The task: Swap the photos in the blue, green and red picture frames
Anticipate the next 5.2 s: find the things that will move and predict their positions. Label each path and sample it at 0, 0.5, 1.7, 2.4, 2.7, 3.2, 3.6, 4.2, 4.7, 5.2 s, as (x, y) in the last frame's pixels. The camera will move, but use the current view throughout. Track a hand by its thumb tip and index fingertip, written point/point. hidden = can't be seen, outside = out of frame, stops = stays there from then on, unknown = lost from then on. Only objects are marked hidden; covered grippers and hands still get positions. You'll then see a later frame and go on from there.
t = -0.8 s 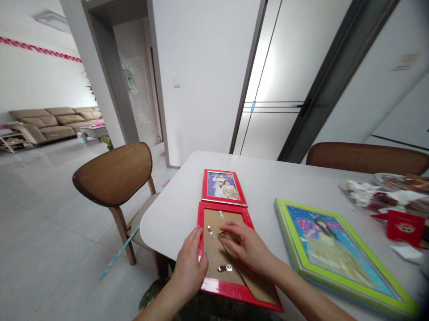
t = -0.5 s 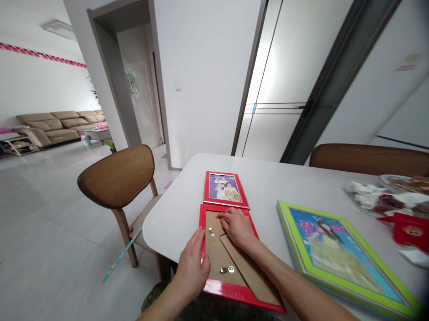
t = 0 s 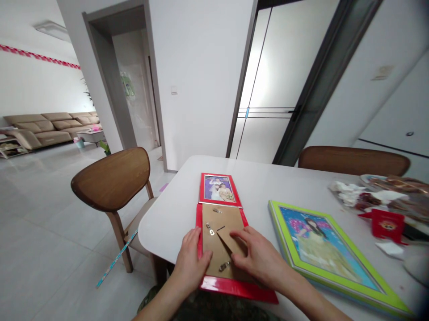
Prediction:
brown backing board with stand: (226, 243) (175, 238) (165, 240) (165, 240) (165, 240) (165, 240) (175, 239) (241, 257) (232, 245) (232, 249)
photo of couple in red dress and suit: hidden (226, 245) (195, 240) (204, 221) (246, 247) (231, 248) (229, 246) (229, 246) hidden hidden
left hand: (207, 250)/(203, 227) (161, 233)/(161, 221) (171, 261)/(167, 239) (201, 234)/(198, 216) (217, 259)/(208, 230) (208, 284)/(213, 247) (154, 257)/(167, 241) (244, 292)/(250, 279) (232, 303)/(230, 272) (227, 298)/(224, 280)
right hand: (235, 253)/(228, 236) (253, 244)/(249, 227) (254, 245)/(250, 233) (223, 226)/(223, 211) (255, 236)/(251, 221) (244, 234)/(243, 225) (227, 269)/(220, 253) (251, 277)/(243, 249) (245, 270)/(234, 251) (248, 243)/(242, 239)

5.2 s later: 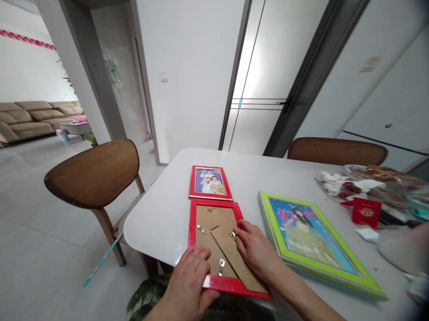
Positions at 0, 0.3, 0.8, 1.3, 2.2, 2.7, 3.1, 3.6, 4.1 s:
red picture frame for the couple portrait: (222, 243) (222, 243) (222, 243) (222, 243) (222, 243) (224, 236) (227, 230) (327, 232) (324, 232)
brown backing board with stand: (222, 242) (222, 242) (222, 242) (222, 242) (222, 242) (219, 234) (217, 226) hidden hidden
left hand: (215, 295)/(212, 276) (215, 297)/(213, 277) (211, 296)/(212, 275) (210, 298)/(210, 278) (211, 306)/(210, 278) unknown
right hand: (237, 237)/(231, 233) (241, 245)/(235, 237) (227, 291)/(214, 274) (220, 273)/(216, 280) (209, 211)/(209, 215) (211, 208)/(214, 213) (231, 241)/(218, 243) (350, 225)/(341, 211) (354, 238)/(335, 224)

